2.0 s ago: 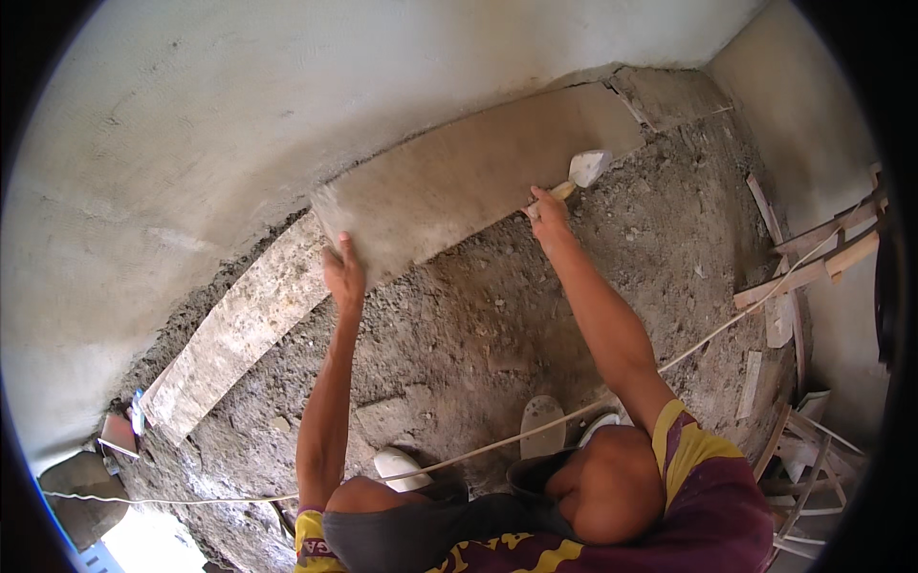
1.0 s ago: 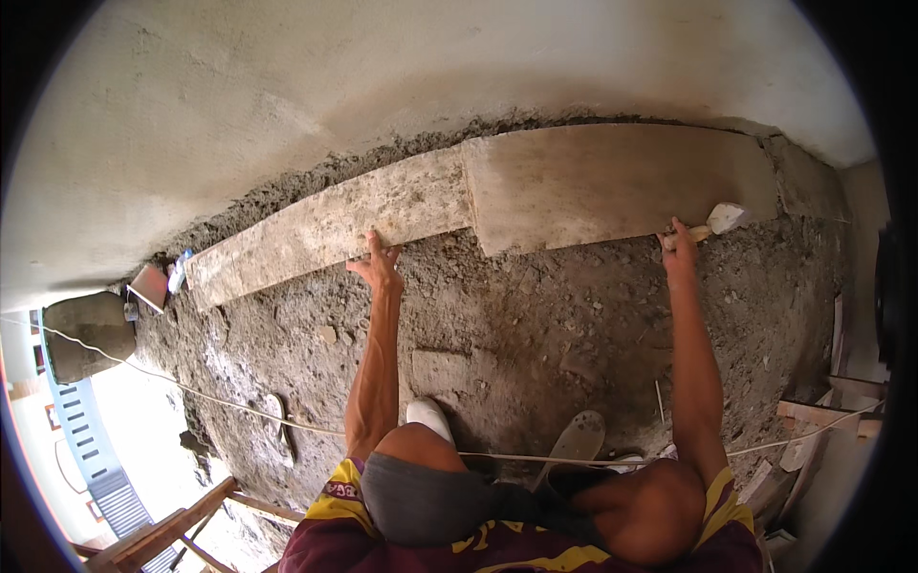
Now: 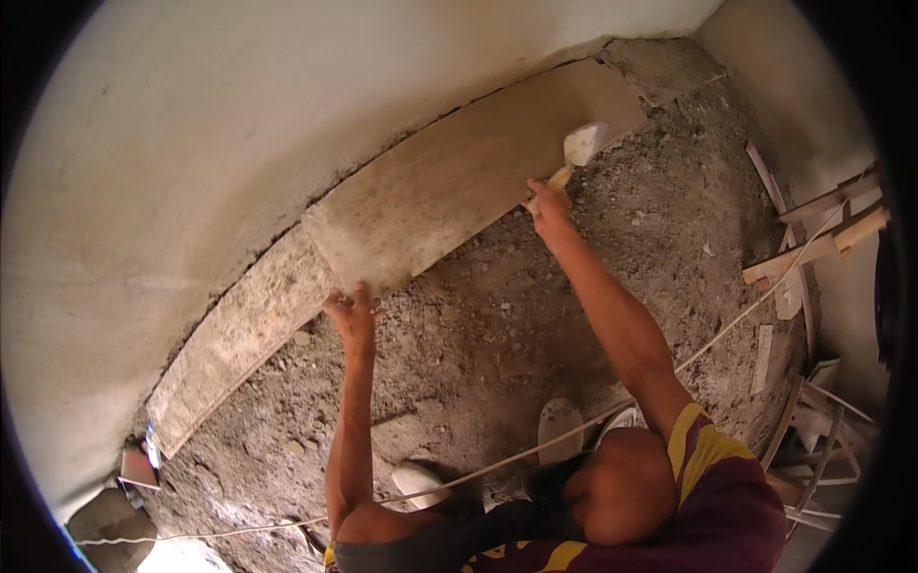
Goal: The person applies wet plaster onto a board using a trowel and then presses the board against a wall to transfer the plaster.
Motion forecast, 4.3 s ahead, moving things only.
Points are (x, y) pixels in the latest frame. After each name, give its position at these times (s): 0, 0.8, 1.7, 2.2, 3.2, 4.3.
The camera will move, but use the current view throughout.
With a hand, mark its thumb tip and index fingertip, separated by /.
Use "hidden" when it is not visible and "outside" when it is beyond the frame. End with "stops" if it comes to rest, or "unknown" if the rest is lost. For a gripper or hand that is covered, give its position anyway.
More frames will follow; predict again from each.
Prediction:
metal trowel with wooden handle: (574, 158) (584, 137) (796, 527) (801, 148) (778, 150) (738, 144)
brown mortar-covered board: (660, 69) (660, 69) hidden hidden (648, 72) (713, 132)
left hand: (360, 280)/(346, 288) (361, 308)/(356, 309) unknown
right hand: (531, 180)/(538, 175) (551, 181)/(565, 182) unknown

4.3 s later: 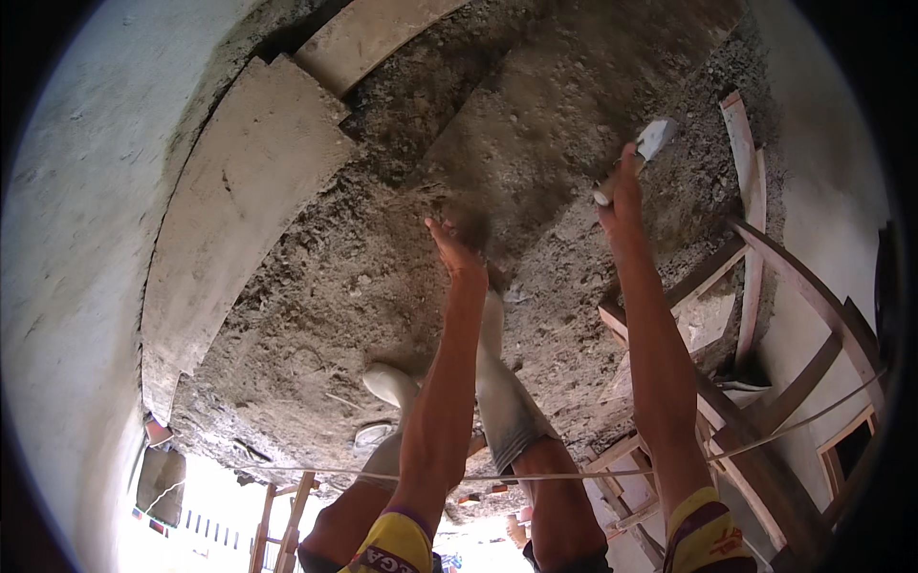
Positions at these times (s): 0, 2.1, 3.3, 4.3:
metal trowel with wooden handle: (644, 150) outside outside (328, 555)
brown mortar-covered board: (567, 122) outside outside (345, 565)
left hand: (426, 218)/(447, 221) outside outside outside
right hand: (630, 144)/(615, 154) outside outside (333, 556)/(335, 555)

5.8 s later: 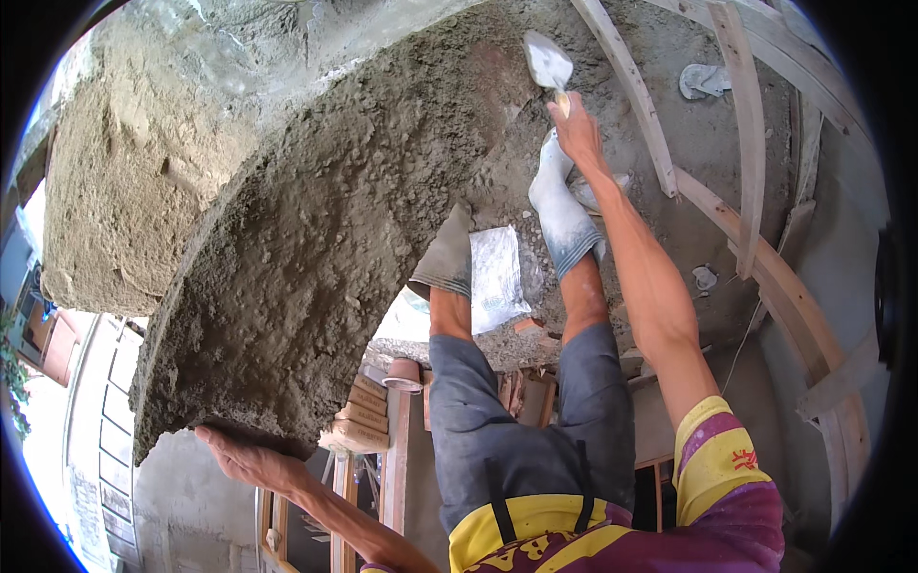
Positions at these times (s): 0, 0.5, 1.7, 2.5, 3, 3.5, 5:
metal trowel with wooden handle: (552, 74) (574, 80) (488, 334) (492, 229) (507, 203) (459, 206) (412, 266)
brown mortar-covered board: (330, 222) (327, 242) (289, 300) (301, 262) (313, 265) (300, 262) (290, 277)
left hand: (202, 429)/(214, 407) (202, 411)/(219, 389) (197, 441)/(212, 408) (193, 436)/(204, 403) (204, 431)/(219, 401) (200, 431)/(214, 399) (204, 431)/(222, 402)
right hand: (551, 104)/(566, 96) (563, 88)/(581, 87) (513, 369)/(485, 366) (529, 262)/(498, 272) (546, 230)/(524, 246) (512, 240)/(492, 264) (492, 283)/(471, 309)

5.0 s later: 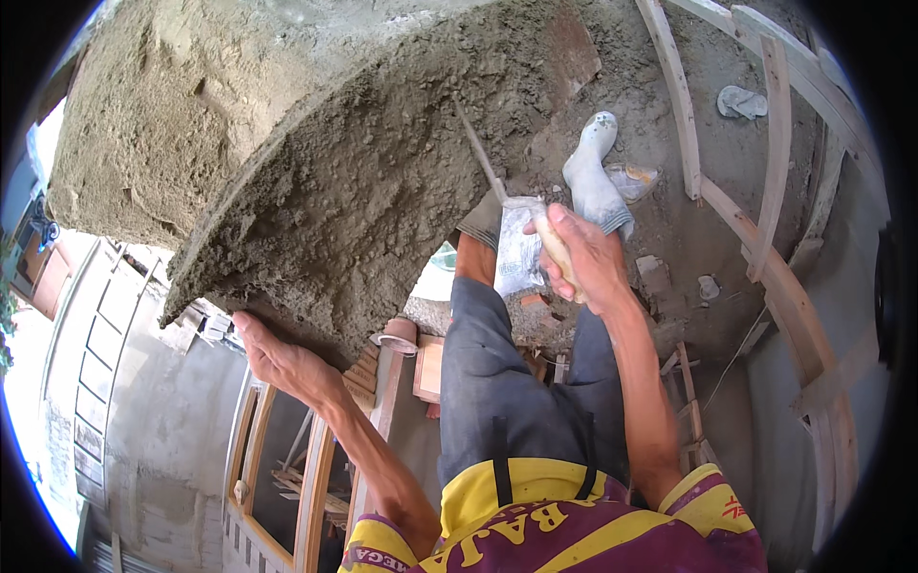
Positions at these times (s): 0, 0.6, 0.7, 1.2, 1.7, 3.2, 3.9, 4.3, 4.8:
metal trowel with wooden handle: (495, 183) (467, 234) (473, 237) (438, 339) (505, 248) (566, 129) (559, 141) (565, 151) (548, 168)
brown mortar-covered board: (376, 172) (362, 179) (360, 185) (356, 188) (364, 183) (430, 138) (408, 143) (397, 151) (398, 152)
left hand: (240, 323)/(262, 299) (237, 324)/(263, 300) (238, 325)/(265, 302) (240, 327)/(263, 302) (240, 327)/(261, 302) (250, 306)/(260, 288) (241, 307)/(256, 289) stops
right hand: (568, 206)/(540, 232) (543, 252)/(519, 278) (535, 268)/(514, 293) (511, 347)/(493, 372) (552, 287)/(521, 310) (610, 159)/(582, 178) (610, 178)/(614, 164) (614, 205)/(626, 181) (606, 213)/(613, 199)

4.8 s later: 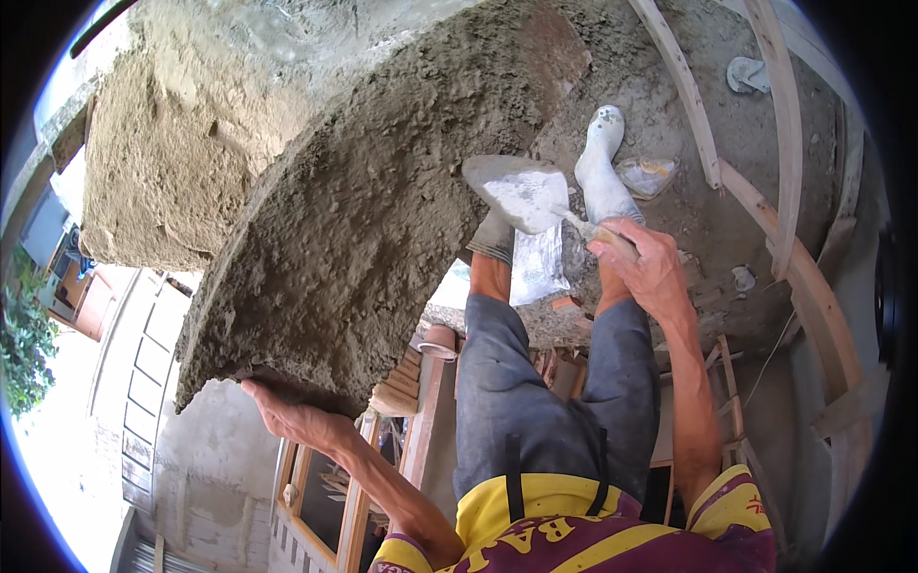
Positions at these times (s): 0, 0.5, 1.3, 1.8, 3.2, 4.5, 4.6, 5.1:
metal trowel with wooden handle: (534, 201) (513, 232) (532, 167) (565, 158) (603, 37) (462, 417) (457, 415) (610, 286)
brown mortar-covered board: (373, 208) (371, 202) (375, 194) (390, 183) (367, 204) (309, 306) (320, 292) (373, 278)
left hand: (244, 388)/(261, 358) (244, 388)/(259, 361) (242, 395)/(252, 367) (244, 385)/(258, 357) (235, 392)/(257, 365) (236, 440)/(281, 437) (240, 442)/(284, 432) (255, 467)/(272, 417)
right hand: (601, 245)/(611, 226) (590, 243)/(588, 274) (583, 210)/(563, 228) (623, 174)/(615, 191) (597, 43)/(601, 69) (515, 473)/(532, 450) (526, 461)/(540, 441) (622, 347)/(614, 353)

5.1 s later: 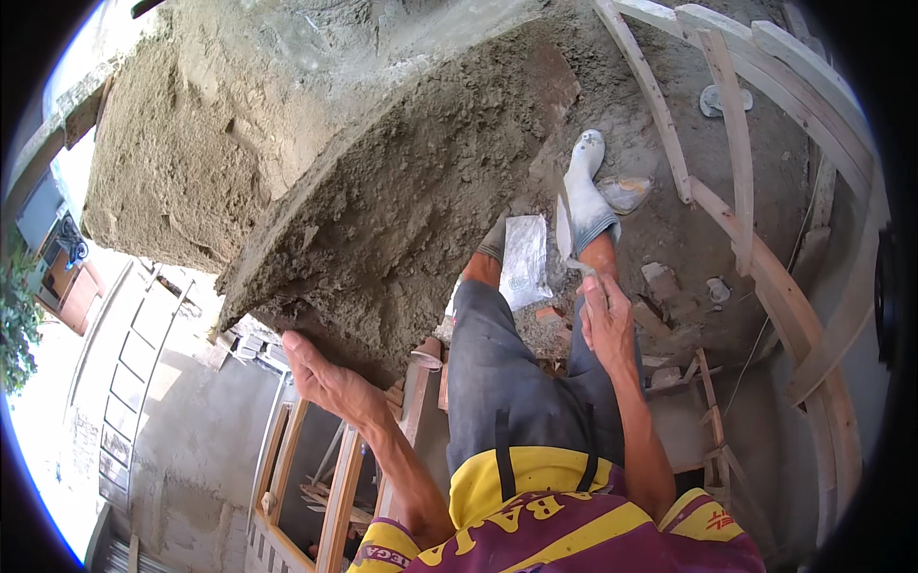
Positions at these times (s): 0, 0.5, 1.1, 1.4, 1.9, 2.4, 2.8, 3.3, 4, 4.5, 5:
metal trowel with wooden handle: (565, 241) (578, 134) outside outside outside hidden hidden outside outside outside hidden
brown mortar-covered board: (402, 208) (432, 170) (222, 54) hidden hidden hidden hidden hidden hidden hidden hidden
left hand: (288, 340)/(304, 314) (311, 329)/(319, 308) unknown
right hand: (576, 283)/(573, 297) (565, 153)/(557, 161) (494, 3)/(494, 13) outside outside unknown

